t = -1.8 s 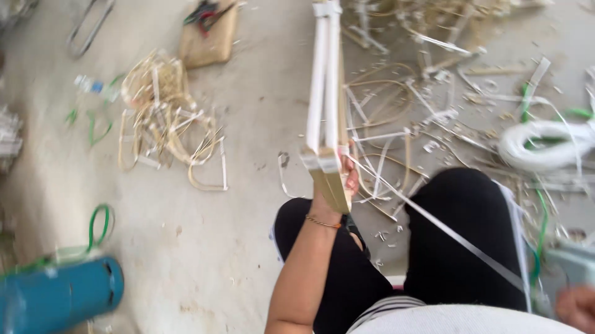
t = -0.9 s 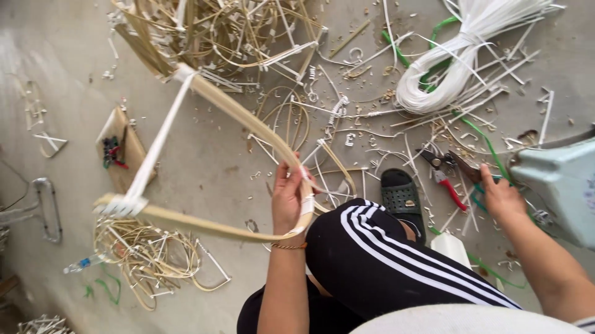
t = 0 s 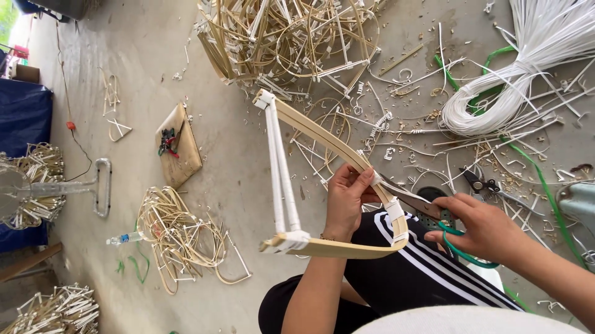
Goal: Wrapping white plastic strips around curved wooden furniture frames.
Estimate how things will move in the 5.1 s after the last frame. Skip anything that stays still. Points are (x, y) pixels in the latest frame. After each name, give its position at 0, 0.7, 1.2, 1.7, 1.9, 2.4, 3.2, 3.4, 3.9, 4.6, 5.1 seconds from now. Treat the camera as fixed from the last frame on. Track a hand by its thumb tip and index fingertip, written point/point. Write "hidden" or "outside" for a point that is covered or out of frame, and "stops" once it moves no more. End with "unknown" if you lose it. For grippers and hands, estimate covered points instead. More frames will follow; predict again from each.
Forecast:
arched wooden frame with white crossbar: (325, 181) (312, 137) (290, 159) hidden hidden hidden hidden hidden hidden hidden hidden
arched wooden frame with white crossbar: (356, 189) (356, 189) (356, 189) (356, 189) (356, 189) (348, 171) (315, 211) (309, 210) (308, 228) (316, 251) (364, 290)
teal-handled scissors: (437, 221) (485, 222) stops
left hand: (368, 169)/(370, 170) (313, 188)/(303, 172) (270, 239)/(264, 234) (307, 257)/(298, 247) (307, 260)/(300, 250) (307, 257)/(301, 247) (265, 238)/(267, 224) (264, 240)/(269, 227) (291, 328)/(276, 280) outside/(271, 292) (303, 266)/(295, 231)
right hand: (426, 240)/(433, 202) (445, 184)/(448, 167) (327, 145)/(323, 139) (375, 165)/(377, 155) (388, 186)/(398, 176) (373, 182)/(374, 172) (367, 246)/(341, 236) (362, 235)/(337, 188) (363, 200)/(344, 174) (373, 225)/(347, 201) (406, 278)/(378, 243)

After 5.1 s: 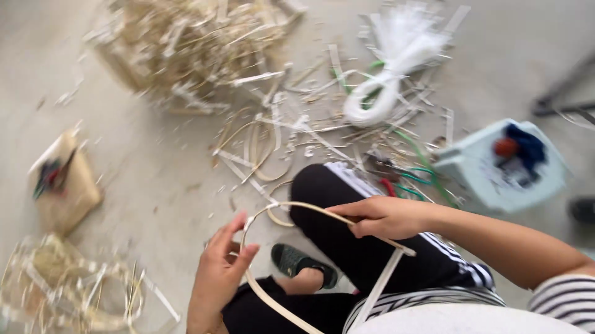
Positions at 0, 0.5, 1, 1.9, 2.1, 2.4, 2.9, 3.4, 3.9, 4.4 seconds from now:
arched wooden frame with white crossbar: (321, 260) (263, 214) (258, 182) (244, 204) (241, 208) (247, 202) (250, 242) (256, 243) (268, 285) (277, 275)
dark blue cloth: (525, 148) (508, 147) (394, 127) (227, 210) (254, 202) (223, 252) (257, 248) (263, 248) (251, 267) (275, 262)
left hand: (256, 246)/(242, 215) (250, 221)/(251, 206) (279, 243)/(280, 216) (281, 254)/(276, 231) (284, 256)/(279, 233) (279, 250)/(273, 230) (285, 253)/(283, 235) (292, 246)/(288, 238) (279, 256)/(286, 251) (285, 250)/(284, 237)
right hand: (354, 230)/(324, 209) (511, 125)/(522, 116) (393, 134)/(387, 122) (254, 197)/(256, 186) (258, 195)/(258, 186) (258, 234)/(253, 216) (273, 222)/(266, 210) (270, 224)/(272, 210) (266, 243)/(250, 215) (276, 242)/(265, 224)

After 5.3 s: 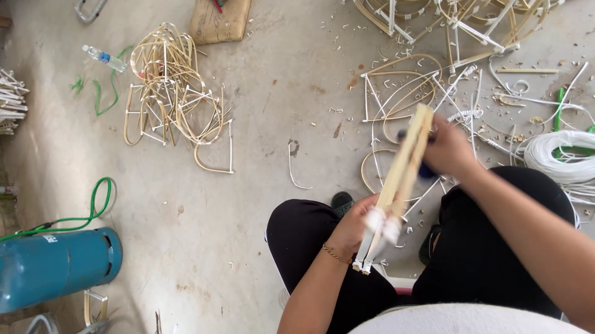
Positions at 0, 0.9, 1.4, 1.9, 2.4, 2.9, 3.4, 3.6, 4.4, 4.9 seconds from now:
arched wooden frame with white crossbar: (395, 190) (345, 174) (381, 153) (369, 116) (406, 132) (395, 200) (407, 125) (352, 110) (350, 114) (351, 104)
white plastic strip: hidden hidden hidden hidden hidden hidden hidden hidden (528, 156) (463, 76)
left hand: (389, 207)/(398, 195) (368, 187)/(378, 179) (362, 177)/(371, 169) (379, 162)/(360, 156) (414, 197)/(390, 176) (350, 157)/(352, 144) (374, 178)/(374, 187) (337, 155)/(339, 162) (324, 133)/(332, 142) (328, 135)/(340, 141)

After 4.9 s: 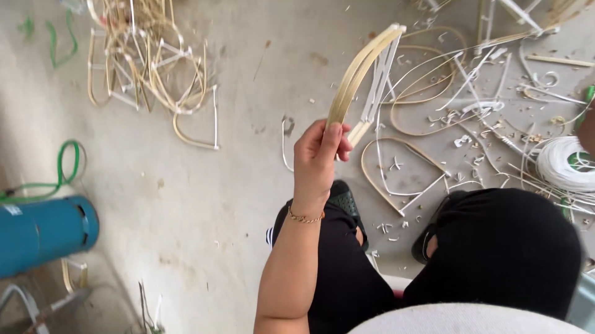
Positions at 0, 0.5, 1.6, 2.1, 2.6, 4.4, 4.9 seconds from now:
arched wooden frame with white crossbar: (367, 88) (315, 96) (454, 148) (321, 149) (241, 150) (356, 132) (384, 84)
white plastic strip: (493, 45) (477, 175) (477, 164) (427, 135) (423, 137) outside (541, 156)
left hand: (334, 127)/(347, 133) (318, 145)/(329, 144) (428, 199)/(428, 192) unknown
right hand: (568, 113)/(566, 117) (420, 194)/(419, 186) (499, 153)/(490, 143) outside outside outside/(577, 182) (550, 146)/(558, 142)

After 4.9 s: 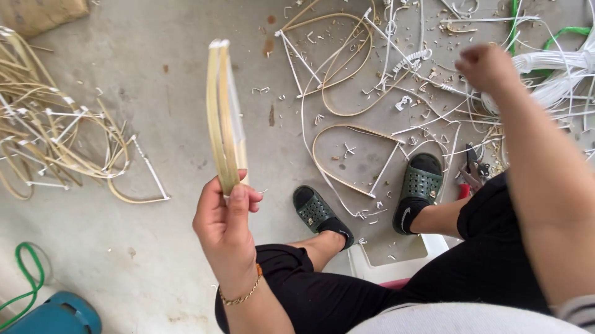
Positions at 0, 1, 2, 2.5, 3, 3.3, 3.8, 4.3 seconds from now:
arched wooden frame with white crossbar: (227, 116) (338, 149) (399, 318) (397, 315) (396, 326) outside (417, 330) (360, 297)
white plastic strip: (456, 83) (389, 112) outside outside outside (470, 328) (365, 265) (361, 295)
left hand: (239, 188)/(242, 175) (358, 180)/(344, 168) outside/(377, 309) outside/(378, 299) outside/(382, 311) outside/(390, 322) outside/(380, 310) (363, 300)/(359, 280)
right hand: (458, 71)/(465, 62) (390, 121)/(390, 114) outside outside outside outside/(401, 319) (363, 252)/(373, 253) (391, 315)/(384, 314)

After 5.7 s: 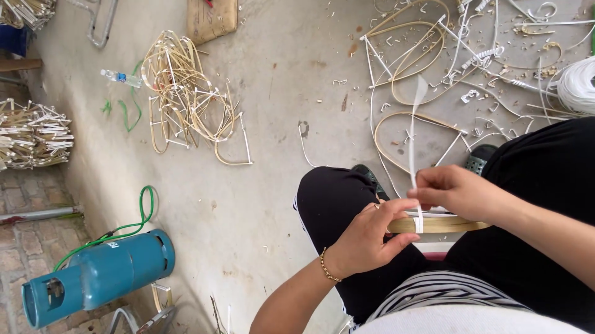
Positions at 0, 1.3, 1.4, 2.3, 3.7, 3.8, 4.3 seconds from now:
arched wooden frame with white crossbar: (435, 224) (433, 216) (428, 215) (435, 201) (477, 133) (480, 141) (476, 143)
white plastic strip: (414, 167) (415, 215) (417, 220) (422, 134) (415, 147) (418, 147) (423, 154)
left hand: (416, 241)/(415, 212) (413, 223)/(418, 205) (413, 221)/(418, 206) (389, 198)/(400, 171) (382, 162)/(406, 171) (383, 162)/(407, 172) (391, 162)/(409, 170)
right hand: (414, 190)/(423, 202) (445, 201)/(446, 197) (442, 218)/(440, 211) (453, 148)/(448, 149) (406, 158)/(412, 151) (407, 154)/(412, 148) (414, 158)/(413, 157)

